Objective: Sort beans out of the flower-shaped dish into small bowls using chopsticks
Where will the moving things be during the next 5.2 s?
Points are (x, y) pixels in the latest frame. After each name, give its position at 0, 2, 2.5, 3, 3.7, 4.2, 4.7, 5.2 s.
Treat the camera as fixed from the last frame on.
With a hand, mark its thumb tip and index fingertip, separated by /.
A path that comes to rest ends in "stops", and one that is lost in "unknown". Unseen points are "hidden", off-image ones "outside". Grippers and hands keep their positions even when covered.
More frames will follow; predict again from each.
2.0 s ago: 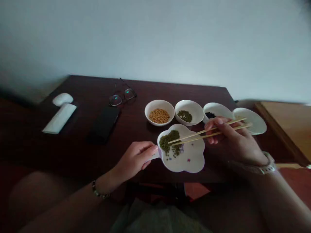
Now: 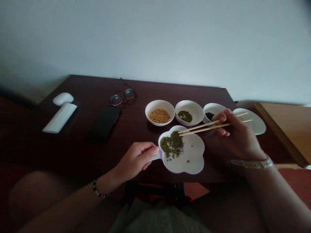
pair of wooden chopsticks: (215, 125) hidden (230, 116) (209, 130) (210, 129) (209, 130) (215, 125) (233, 116)

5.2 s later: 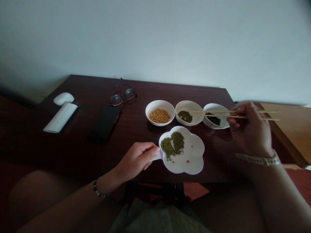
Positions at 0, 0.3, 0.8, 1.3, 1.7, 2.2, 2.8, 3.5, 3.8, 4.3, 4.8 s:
pair of wooden chopsticks: (235, 115) (218, 125) (214, 128) (214, 128) (215, 127) (214, 128) (236, 115) (217, 126) (216, 127) (213, 126) (220, 122)
right hand: (246, 101)/(242, 112) (225, 109)/(222, 121) (218, 113)/(215, 125) (218, 113)/(215, 125) (219, 112)/(216, 125) (218, 112)/(216, 125) (245, 102)/(241, 113) (221, 112)/(218, 125) (220, 112)/(217, 125) (218, 113)/(214, 125) (232, 106)/(229, 119)

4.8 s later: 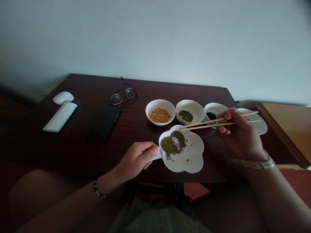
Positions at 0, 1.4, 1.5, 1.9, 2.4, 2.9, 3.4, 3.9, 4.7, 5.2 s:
pair of wooden chopsticks: (219, 123) (211, 130) (209, 131) (206, 132) (209, 131) (209, 131) (207, 131) (223, 120) (209, 132) (208, 132)
right hand: (231, 108)/(228, 120) (218, 115)/(214, 128) (216, 115)/(211, 128) (212, 117)/(207, 130) (216, 115)/(212, 128) (215, 115)/(212, 129) (214, 116)/(211, 130) (234, 107)/(234, 118) (214, 116)/(211, 129) (213, 116)/(210, 129)

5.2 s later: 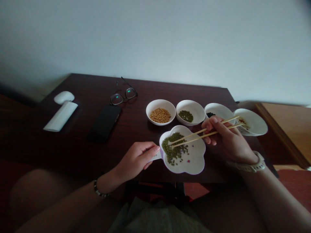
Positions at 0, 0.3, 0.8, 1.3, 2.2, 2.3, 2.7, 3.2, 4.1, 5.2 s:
pair of wooden chopsticks: (206, 133) (206, 133) (217, 125) (232, 116) (208, 132) (208, 133) (208, 133) (228, 118) (207, 133) hidden
right hand: (211, 118)/(208, 130) (211, 118)/(209, 130) (228, 110)/(227, 122) (243, 106)/(243, 114) (214, 117)/(211, 130) (213, 117)/(210, 131) (213, 117)/(211, 130) (239, 107)/(241, 115) (212, 119)/(208, 132) unknown

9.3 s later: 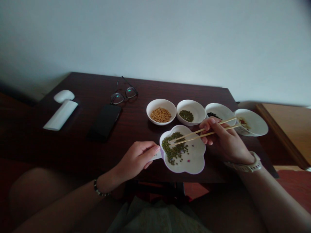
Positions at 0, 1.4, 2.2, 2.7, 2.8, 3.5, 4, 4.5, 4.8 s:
pair of wooden chopsticks: (206, 133) (208, 132) (217, 125) (226, 119) (226, 119) (206, 134) (206, 134) (216, 126) (230, 117)
right hand: (210, 119)/(206, 130) (213, 117)/(210, 130) (229, 111)/(228, 120) (237, 107)/(235, 117) (237, 108)/(234, 118) (211, 118)/(208, 132) (211, 118)/(210, 130) (226, 112)/(226, 123) (241, 107)/(246, 114)

